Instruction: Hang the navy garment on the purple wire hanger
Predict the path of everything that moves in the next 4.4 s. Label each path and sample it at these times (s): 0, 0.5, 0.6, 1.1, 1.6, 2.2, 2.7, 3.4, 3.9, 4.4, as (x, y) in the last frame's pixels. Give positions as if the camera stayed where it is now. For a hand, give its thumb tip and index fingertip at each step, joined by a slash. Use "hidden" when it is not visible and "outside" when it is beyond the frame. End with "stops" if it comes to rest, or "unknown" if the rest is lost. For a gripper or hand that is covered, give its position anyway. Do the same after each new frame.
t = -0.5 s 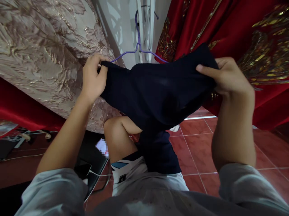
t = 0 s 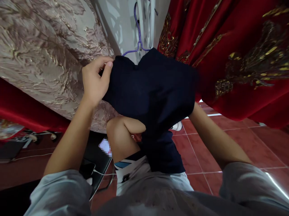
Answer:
navy garment: (154, 99) (156, 95) (154, 107) (139, 135) (149, 125) (149, 98) (153, 95) (151, 99) (146, 94) (146, 101)
purple wire hanger: (140, 49) (117, 50) (113, 61) (112, 111) (145, 90) (169, 48) (183, 36) (158, 44) (154, 35) (154, 48)
left hand: (110, 63)/(113, 64) (113, 65)/(114, 64) (111, 70)/(111, 70) (134, 107)/(123, 111) (122, 97)/(128, 90) (126, 97)/(121, 87) (129, 96)/(123, 88) (127, 101)/(119, 94) (129, 106)/(121, 99) (133, 110)/(123, 100)

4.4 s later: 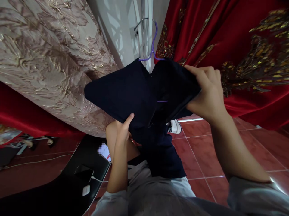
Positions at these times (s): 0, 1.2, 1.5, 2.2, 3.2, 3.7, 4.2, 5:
navy garment: (145, 105) (148, 111) (148, 108) (147, 105) (145, 116) (155, 120) (159, 138) (152, 130)
left hand: (133, 114)/(123, 104) (136, 123)/(126, 115) (135, 122)/(125, 116) (151, 124)/(152, 122) (104, 78)/(107, 80) (139, 106)/(137, 109) (159, 109)/(167, 114) (124, 118)/(122, 120)
right hand: (182, 94)/(184, 68) (161, 110)/(167, 102) (150, 126)/(152, 132) (152, 122)/(152, 127) (147, 103)/(150, 109) (161, 118)/(163, 115) unknown

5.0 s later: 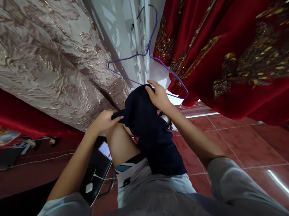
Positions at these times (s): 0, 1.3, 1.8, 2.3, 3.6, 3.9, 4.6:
navy garment: (151, 129) (154, 126) (166, 112) (163, 106) (144, 114) (152, 108) (155, 105)
purple wire hanger: (148, 54) (156, 52) (153, 48) (156, 49) (111, 58) (119, 57) (139, 54)
left hand: (123, 117)/(121, 119) (120, 77)/(130, 72) (121, 69)/(120, 66) (124, 68)/(125, 63) (101, 79)/(93, 65) (132, 108)/(137, 97) (145, 123)/(130, 113)
right hand: (148, 88)/(145, 84) (171, 108)/(171, 90) unknown

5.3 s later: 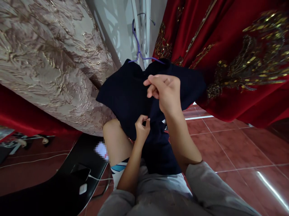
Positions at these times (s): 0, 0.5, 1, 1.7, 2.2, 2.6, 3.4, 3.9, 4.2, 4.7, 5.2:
navy garment: (147, 108) (147, 115) (149, 109) (152, 141) (147, 129) (145, 127) (159, 108) (155, 105) (156, 100) (134, 145) (147, 97)
purple wire hanger: (140, 56) (140, 56) (140, 56) (140, 56) (140, 56) (140, 56) (139, 57) (140, 57) (119, 55) (113, 107) (173, 33)
left hand: (149, 119)/(149, 120) (143, 82)/(142, 83) (116, 107)/(117, 111) (141, 114)/(143, 113) (118, 121)/(119, 119) (108, 114)/(107, 116) (112, 71)/(109, 70) (115, 75)/(116, 73) (117, 71)/(115, 73) (136, 101)/(139, 99) (100, 99)/(121, 97)
right hand: (148, 75)/(144, 87) (148, 85)/(146, 95) (148, 114)/(148, 121) (141, 122)/(140, 118) (145, 96)/(145, 94) (155, 93)/(155, 96) unknown

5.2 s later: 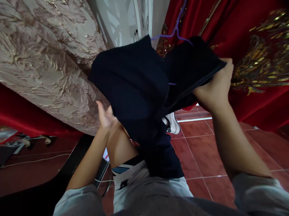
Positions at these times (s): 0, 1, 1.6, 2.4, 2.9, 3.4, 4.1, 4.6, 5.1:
navy garment: (149, 99) (144, 110) (149, 109) (149, 110) (152, 115) (153, 115) (159, 146) (154, 130) (149, 126)
purple wire hanger: (176, 34) (154, 59) stops
left hand: (101, 101)/(122, 98) (122, 124)/(112, 117) (149, 127)/(150, 130) (157, 125)/(158, 126) (146, 82)/(145, 82) (124, 109)/(125, 110) (148, 127)/(155, 131) (134, 123)/(130, 125) (109, 103)/(107, 107)
right hand: (184, 83)/(201, 57) (150, 123)/(152, 129) (153, 124)/(155, 128) (164, 68)/(160, 85) (156, 93)/(158, 102) (153, 117)/(154, 125) (147, 136)/(143, 130) (159, 95)/(153, 80) (168, 97)/(172, 101)

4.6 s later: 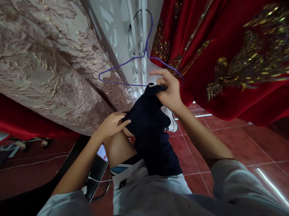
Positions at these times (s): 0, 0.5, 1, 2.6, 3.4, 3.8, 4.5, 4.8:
navy garment: (151, 129) (146, 125) (156, 121) hidden (135, 121) (142, 100) (147, 105) (146, 102)
purple wire hanger: (146, 56) (146, 56) (147, 54) hidden (111, 83) (136, 51) (136, 57) (136, 57)
left hand: (131, 123)/(127, 124) (104, 103)/(103, 107) (122, 79)/(123, 77) (126, 85)/(130, 77) (96, 96)/(88, 86) (135, 113)/(143, 101) (135, 119)/(139, 119) (140, 124)/(144, 119)
right hand: (156, 94)/(149, 79) (165, 95)/(169, 100) (180, 99)/(186, 77) unknown

